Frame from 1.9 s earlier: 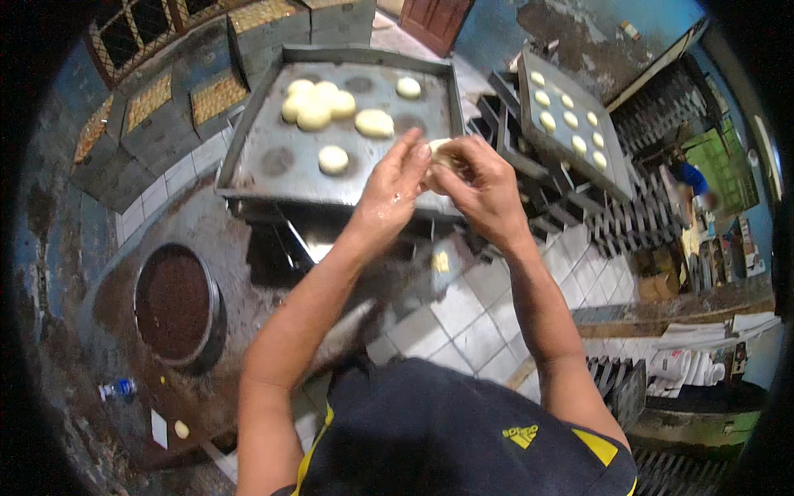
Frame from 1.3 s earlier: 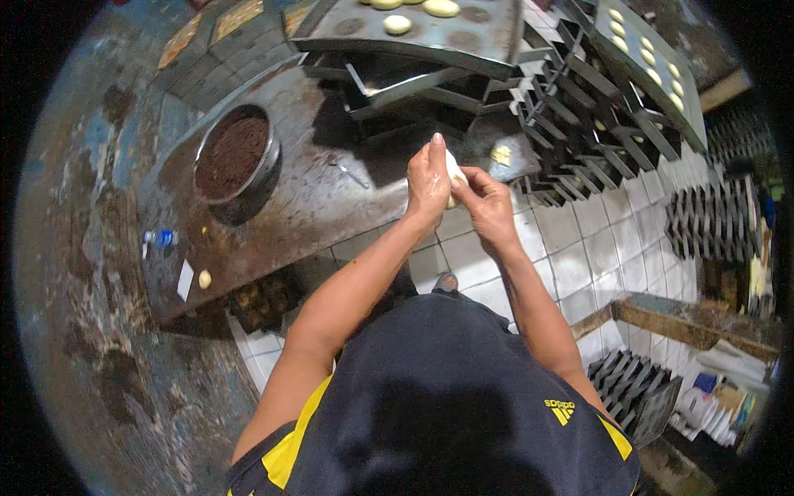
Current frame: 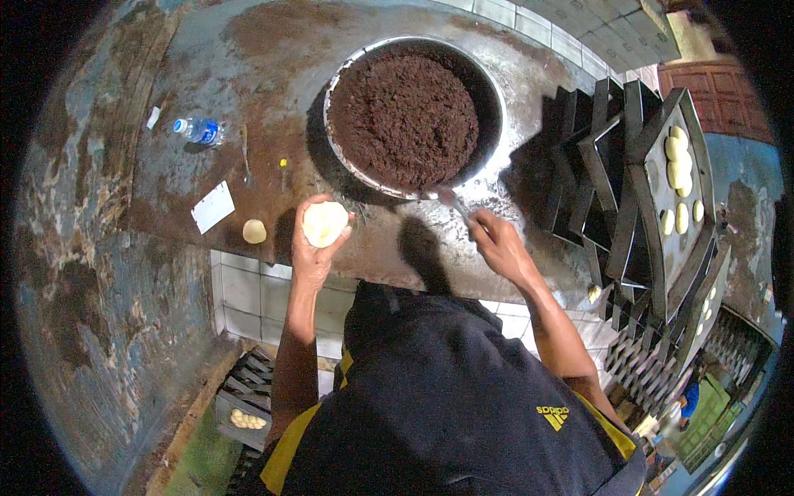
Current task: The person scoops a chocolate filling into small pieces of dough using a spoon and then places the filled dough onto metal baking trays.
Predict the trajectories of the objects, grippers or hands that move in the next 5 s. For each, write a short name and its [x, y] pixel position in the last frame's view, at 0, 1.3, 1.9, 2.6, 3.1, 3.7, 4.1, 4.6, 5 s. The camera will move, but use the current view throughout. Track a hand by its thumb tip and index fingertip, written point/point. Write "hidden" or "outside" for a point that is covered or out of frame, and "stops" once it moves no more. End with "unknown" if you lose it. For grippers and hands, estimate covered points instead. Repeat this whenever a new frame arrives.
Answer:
metal spoon: [459, 207] hidden [497, 228] stops
pale dough ball: [325, 223] [494, 240] [554, 331] [580, 345] [661, 283] [686, 240] stops
pale dough ball: [682, 218] [682, 218] [682, 218] [682, 218] [682, 218] [682, 218] [682, 218] [634, 313] [561, 312]
left hand: [351, 229]/[329, 200] [503, 264]/[507, 233] [566, 355]/[580, 324] [610, 362]/[612, 339] [688, 316]/[690, 274] [667, 251]/[681, 223] [653, 269]/[664, 252] [644, 317]/[636, 323] [538, 300]/[531, 277]
right hand: [473, 224]/[476, 225] [516, 248]/[534, 225] [565, 345]/[569, 334] [610, 379]/[628, 366] [681, 287]/[669, 276] [696, 224]/[687, 211] [686, 198]/[684, 193] [637, 336]/[650, 332] [576, 323]/[579, 305]

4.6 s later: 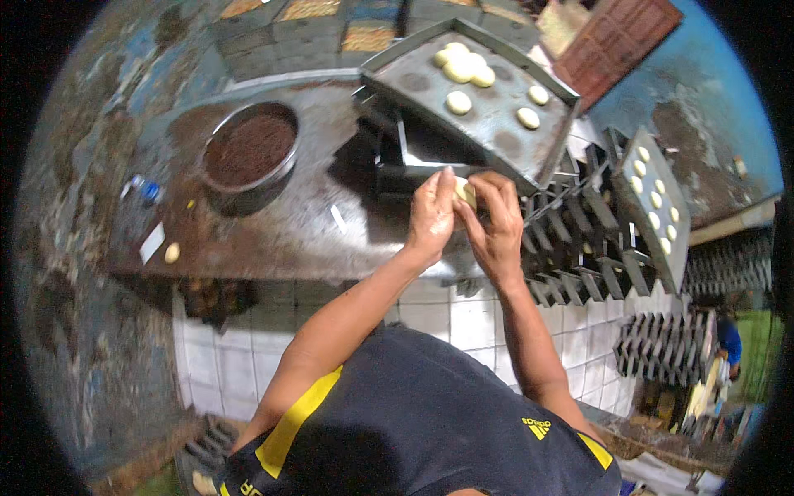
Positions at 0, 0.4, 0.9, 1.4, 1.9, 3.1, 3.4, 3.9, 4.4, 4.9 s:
metal spoon: [339, 219] [339, 219] [335, 209] [309, 197] [280, 185] [331, 217] stops
pale dough ball: [463, 192] [374, 234] [267, 227] [205, 203] [259, 159] [413, 283] [407, 268] [426, 269] [470, 179] [491, 136]
left hand: [446, 170]/[461, 193] [346, 232]/[345, 222] [279, 239]/[269, 215] [217, 205]/[209, 192] [264, 165]/[252, 150] [414, 290]/[420, 281] [422, 264]/[418, 282] [443, 281]/[446, 272] [466, 178]/[477, 159] [408, 136]/[415, 110]
right hand: [462, 200]/[474, 182] [379, 228]/[380, 213] [334, 214]/[340, 214] [271, 180]/[277, 181] [273, 187]/[266, 171] [411, 283]/[413, 277] [491, 248]/[493, 245] [449, 262]/[452, 241] [469, 179]/[461, 180] [490, 144]/[496, 129]

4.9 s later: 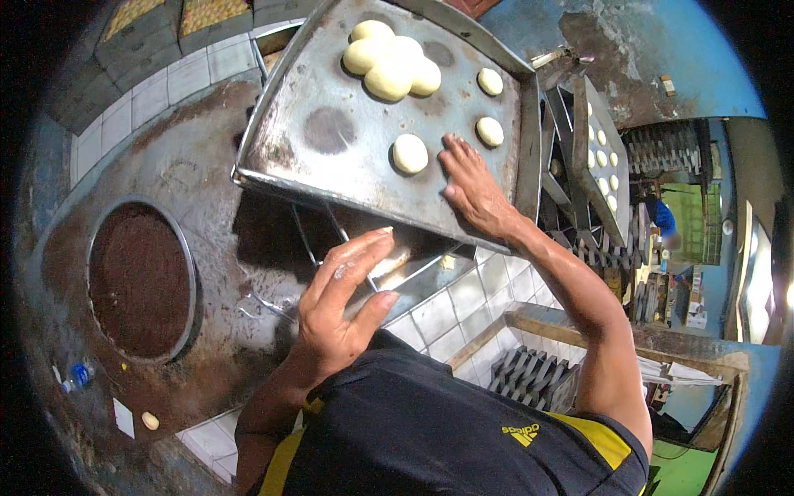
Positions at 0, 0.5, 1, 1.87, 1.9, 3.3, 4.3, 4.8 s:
pale dough ball: [457, 181] [473, 184] stops
pale dough ball: [423, 77] [447, 82] [478, 344] [380, 371] [381, 372] [173, 399] [222, 342] [366, 388]
left hand: [389, 292]/[384, 244] [398, 311]/[402, 280] [473, 327]/[464, 335] [386, 372]/[389, 350] [389, 375]/[392, 352] [188, 392]/[166, 383] [249, 340]/[216, 313] [376, 363]/[369, 345]
right hand: [451, 186]/[449, 151] [456, 71]/[449, 78] [470, 349]/[476, 333] [390, 365]/[385, 332] [392, 369]/[383, 335] [190, 311]/[194, 307] [240, 325]/[238, 294] [375, 368]/[383, 344]

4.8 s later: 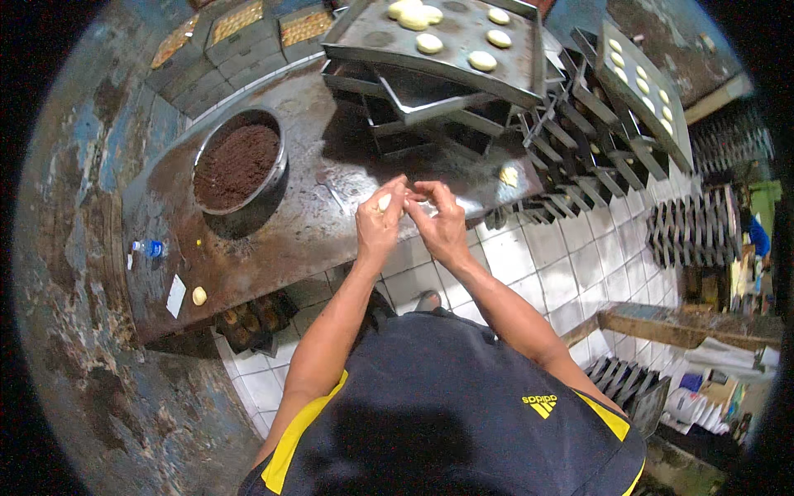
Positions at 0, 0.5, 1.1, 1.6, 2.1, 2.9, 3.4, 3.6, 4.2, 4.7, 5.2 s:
metal spoon: [335, 197] [335, 197] [335, 197] [335, 197] [335, 197] [335, 197] [335, 197] [335, 197] [329, 192] [295, 189] [259, 187]
pale dough ball: [388, 202] [446, 205] [465, 145] [372, 39] stops
pale dough ball: [432, 15] [432, 15] [432, 15] [432, 15] [432, 15] [464, 31] [517, 170] [458, 185] [269, 251] [218, 248] [238, 183]
left hand: [405, 188]/[405, 182] [460, 201]/[458, 183] [446, 139]/[454, 120] [330, 87]/[323, 74] [320, 89]/[319, 76] [439, 70]/[423, 58] [514, 143]/[498, 167] [408, 179]/[395, 177] [286, 253]/[269, 237] [228, 241]/[214, 236] [246, 186]/[227, 180]
right hand: [407, 206]/[417, 181] [491, 188]/[502, 159] [454, 148]/[447, 143] [375, 56]/[376, 37] [358, 44]/[365, 27] [488, 45]/[488, 42] [516, 175]/[512, 164] [465, 176]/[463, 163] [340, 204]/[344, 200] [267, 196]/[275, 192] [262, 189]/[250, 181]

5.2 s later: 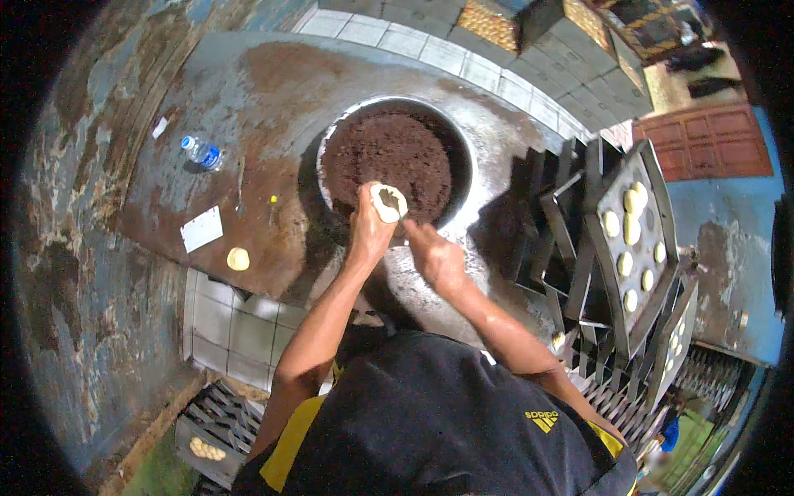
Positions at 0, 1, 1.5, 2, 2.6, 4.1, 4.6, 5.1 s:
metal spoon: [404, 224] [447, 271] stops
pale dough ball: [388, 202] [522, 362] [493, 368] [534, 371] [578, 377] hidden [641, 240] [641, 240]
pale dough ball: [631, 228] [631, 228] [631, 228] [631, 228] [631, 228] [655, 272] [566, 373] [440, 343]
left hand: [393, 211]/[377, 184] [539, 371]/[547, 349] [511, 376]/[501, 370] [546, 386]/[545, 349] [603, 377]/[608, 358] [621, 318]/[623, 298] [571, 357]/[563, 363] [447, 345]/[448, 334]
right hand: [416, 242]/[410, 223] [534, 367]/[537, 351] [561, 350]/[558, 345] [546, 384]/[552, 365] [599, 380]/[587, 370] [652, 278]/[657, 270] [565, 377]/[567, 363] [453, 330]/[452, 322]

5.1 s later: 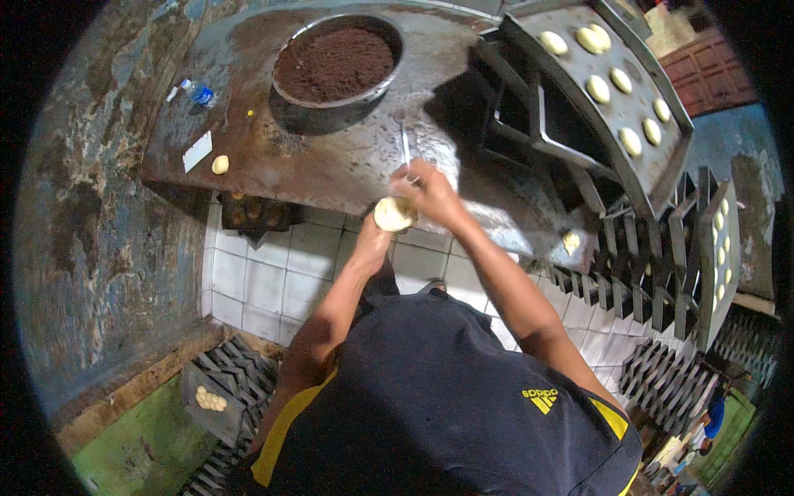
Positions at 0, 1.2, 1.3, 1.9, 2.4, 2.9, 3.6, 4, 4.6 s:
metal spoon: [404, 143] [324, 85] [348, 100] [393, 131] [429, 158] [429, 158] [429, 158] [429, 158] hidden
pale dough ball: [395, 213] [318, 100] [347, 91] [400, 139] [481, 218] [484, 239] [551, 245] [558, 284] [634, 131]
left hand: [402, 215]/[406, 205] [325, 92]/[304, 79] [343, 91]/[328, 72] [414, 151]/[406, 122] [513, 230]/[515, 217] [501, 255]/[495, 246] [584, 236]/[588, 226] [587, 260]/[606, 263] [573, 106]/[569, 88]
right hand: [400, 189]/[401, 183] [332, 89]/[328, 81] [349, 108]/[342, 91] [406, 146]/[405, 114] [500, 236]/[516, 219] [536, 262]/[530, 254] [556, 253]/[563, 238] [572, 303]/[584, 304] [658, 118]/[642, 113]

